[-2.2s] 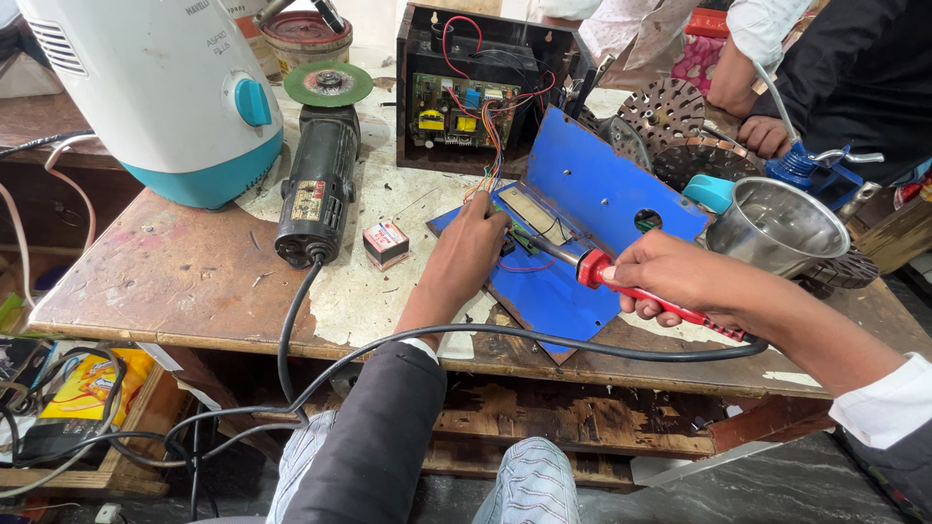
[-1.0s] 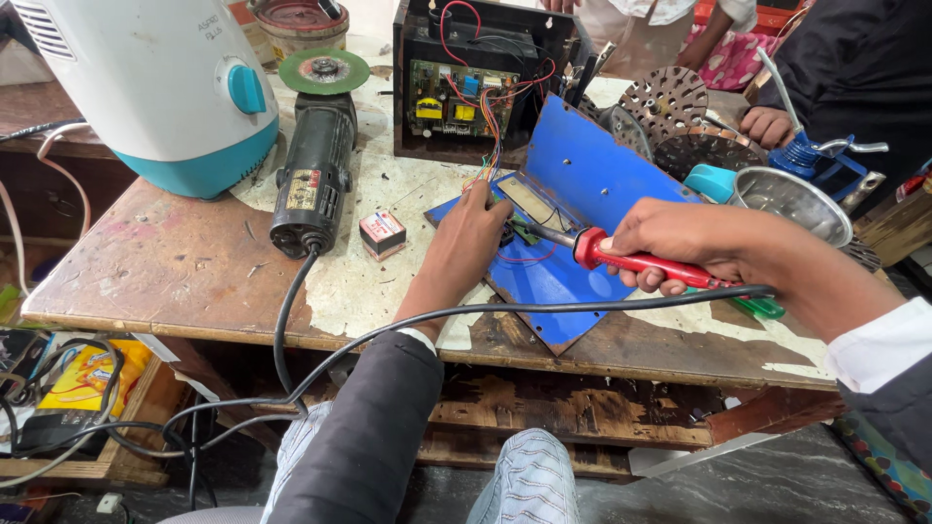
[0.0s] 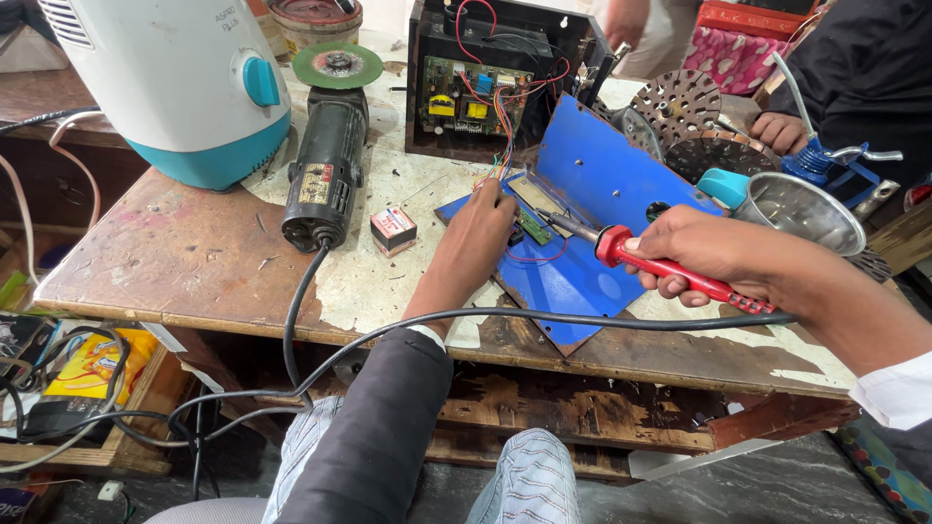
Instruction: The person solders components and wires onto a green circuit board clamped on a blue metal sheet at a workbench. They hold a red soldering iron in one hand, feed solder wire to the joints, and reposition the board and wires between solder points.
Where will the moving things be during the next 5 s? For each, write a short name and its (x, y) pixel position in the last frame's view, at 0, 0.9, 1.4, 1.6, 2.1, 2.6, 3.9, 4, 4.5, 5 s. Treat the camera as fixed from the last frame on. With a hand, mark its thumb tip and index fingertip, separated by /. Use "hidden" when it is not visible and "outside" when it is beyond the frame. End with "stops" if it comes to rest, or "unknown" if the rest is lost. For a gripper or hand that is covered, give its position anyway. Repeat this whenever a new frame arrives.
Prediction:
red soldering iron: (628, 252) (605, 191) (579, 124) (577, 127) (566, 139) (563, 140) (558, 145) stops
left hand: (506, 221)/(506, 214) (509, 219)/(507, 210) (507, 220)/(511, 207) (512, 217)/(514, 205) (505, 223)/(513, 207) (519, 207)/(509, 199) (514, 218)/(514, 204) (507, 217)/(512, 201) stops
right hand: (617, 244)/(647, 281) (612, 192)/(601, 213) (593, 123)/(566, 131) (591, 129)/(565, 137) (577, 139)/(555, 147) (573, 141)/(550, 149) (566, 144)/(545, 152) (564, 144)/(544, 152) stops

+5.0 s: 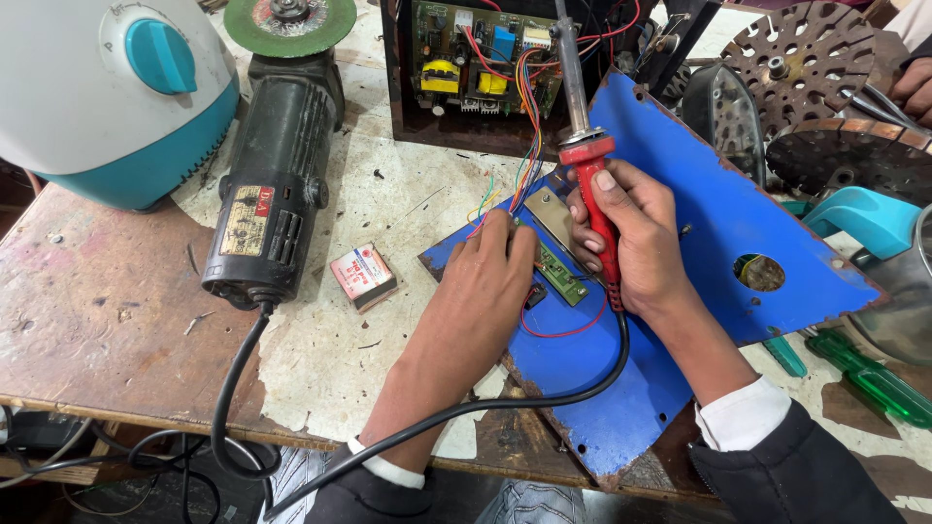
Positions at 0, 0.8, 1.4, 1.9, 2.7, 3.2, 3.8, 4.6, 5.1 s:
red soldering iron: (590, 169) (696, 217) (690, 411) (664, 408) (663, 385) (654, 364) (666, 376) stops
bundle of thin colored wires: (536, 151) (527, 169) (525, 168) (525, 167) (521, 167) stops
left hand: (512, 272)/(520, 251) (514, 271)/(508, 260) (518, 270)/(508, 261) (516, 266)/(506, 254) (513, 269)/(506, 255) (507, 264)/(501, 253) stops
right hand: (601, 173)/(575, 178) (664, 250)/(694, 244) (679, 403)/(703, 459) (652, 396)/(661, 442) (668, 374)/(662, 421) (649, 342)/(663, 399) (666, 365)/(677, 416) (670, 363)/(670, 405) (665, 356)/(676, 416)

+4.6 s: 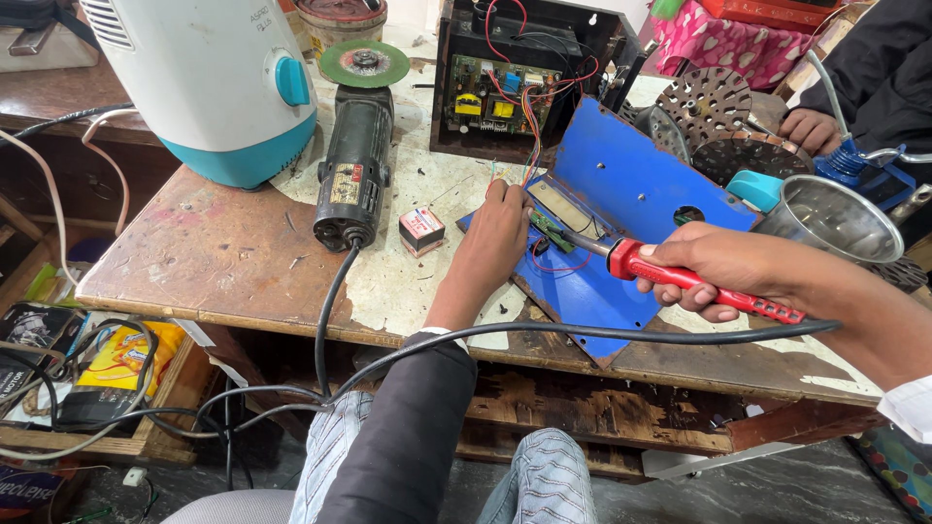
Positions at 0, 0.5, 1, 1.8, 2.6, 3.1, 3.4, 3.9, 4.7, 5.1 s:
left hand: (530, 206)/(523, 205) (530, 206)/(524, 205) (535, 218)/(530, 213) (539, 228)/(536, 224) stops
right hand: (644, 256)/(647, 288) (641, 251)/(651, 293) (648, 253)/(652, 289) (647, 259)/(647, 292) (647, 257)/(655, 292) (646, 258)/(656, 292) (643, 250)/(665, 297) (644, 254)/(647, 290) stops

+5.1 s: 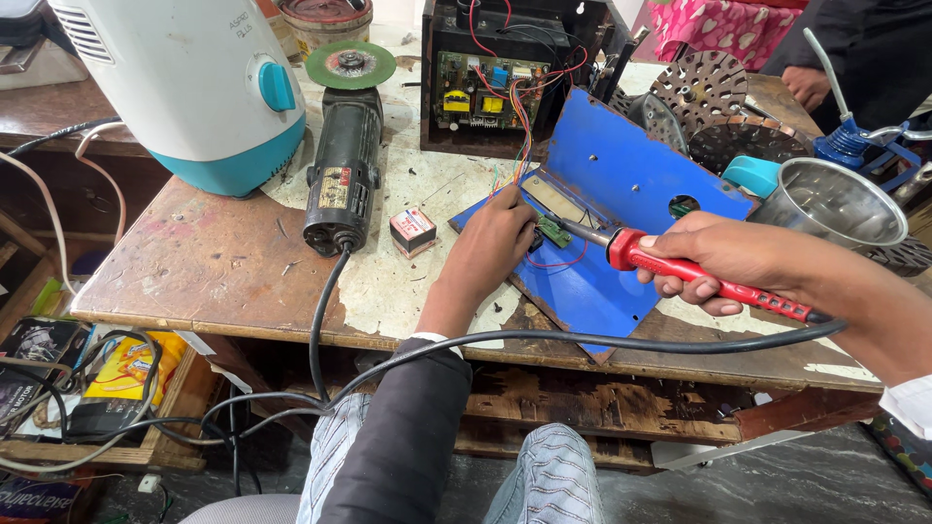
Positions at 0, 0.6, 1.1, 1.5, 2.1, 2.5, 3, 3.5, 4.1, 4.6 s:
red soldering iron: (641, 256) (635, 239) (626, 232) (604, 184) (601, 128) (601, 128) (599, 129) (598, 132) (595, 139) (582, 150)
bundle of thin colored wires: (526, 144) (526, 146) (526, 146) (526, 145) (538, 131) stops
left hand: (533, 226)/(531, 221) (531, 228)/(529, 222) (532, 225)/(527, 219) (530, 225)/(524, 218) (524, 190)/(515, 169) (509, 189)/(510, 172) (511, 187)/(510, 175) (513, 198)/(518, 182) (523, 208)/(538, 190) (526, 203)/(541, 182)
right hand: (643, 244)/(646, 280) (637, 231)/(635, 267) (628, 224)/(622, 257) (615, 189)/(591, 203) (615, 127)/(585, 142) (615, 129)/(585, 142) (611, 131)/(582, 145) (609, 131)/(581, 146) (581, 156)/(584, 161) (550, 196)/(561, 148)

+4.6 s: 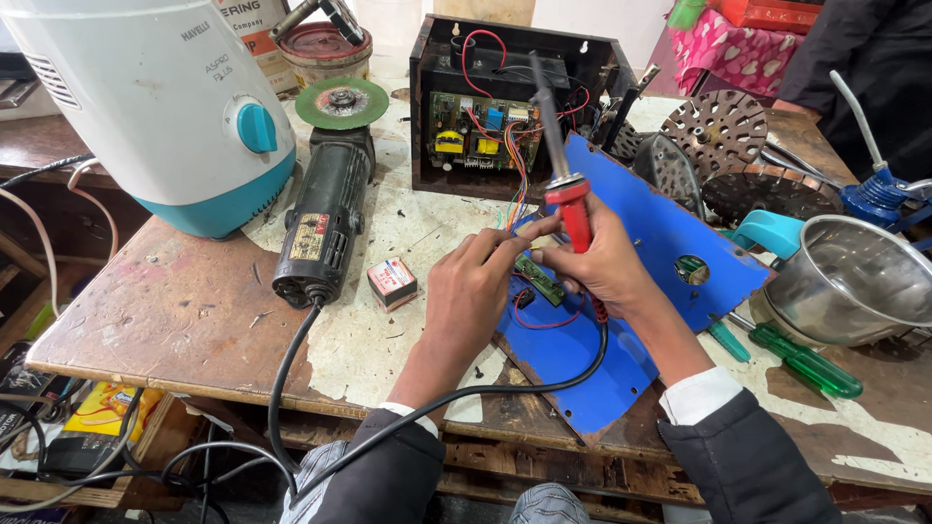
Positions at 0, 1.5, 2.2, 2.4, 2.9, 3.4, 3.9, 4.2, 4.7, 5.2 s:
left hand: (507, 263)/(522, 241) (514, 258)/(512, 244) (513, 258)/(509, 247) (517, 262)/(509, 255) (513, 252)/(508, 248) (521, 260)/(512, 256) (520, 262)/(511, 259) (518, 254)/(515, 246) (524, 261)/(515, 257) (518, 260)/(511, 243)
right hand: (535, 254)/(549, 201) (543, 242)/(564, 195) (536, 248)/(554, 200) (529, 244)/(538, 200) (530, 254)/(544, 203) (530, 248)/(543, 207) (542, 231)/(556, 229) (535, 242)/(551, 202) (532, 248)/(555, 217) (553, 221)/(563, 226)

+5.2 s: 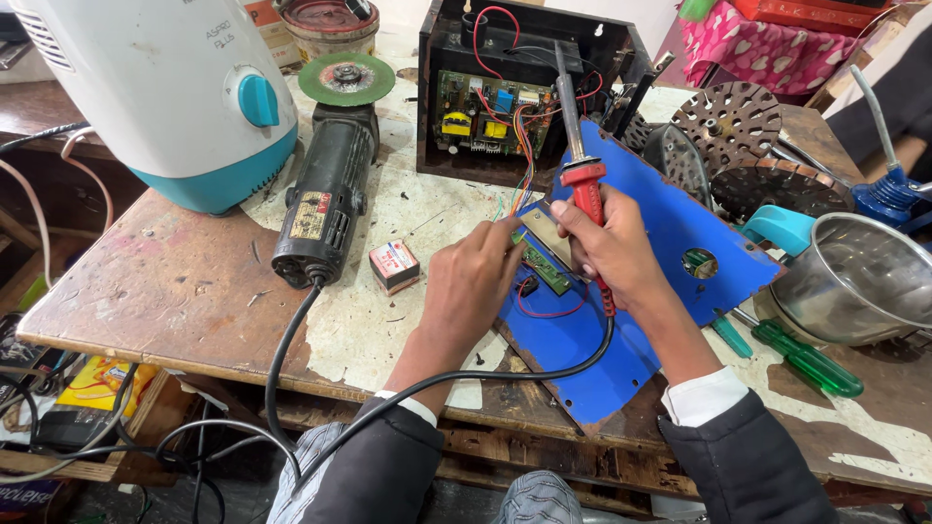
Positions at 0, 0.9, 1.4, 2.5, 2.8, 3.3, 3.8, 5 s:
red soldering iron: (585, 188) (700, 232) (660, 304) (647, 329) (647, 331) (645, 330) (641, 327) (637, 329)
left hand: (522, 247)/(516, 230) (508, 261)/(520, 253) (512, 264)/(518, 255) (516, 264)/(516, 258) stops
right hand: (559, 208)/(569, 214) (688, 275)/(743, 235) (668, 322)/(683, 348) (643, 334)/(679, 386) (642, 336)/(674, 384) (643, 335)/(679, 383) (639, 335)/(677, 383) (632, 335)/(674, 386)

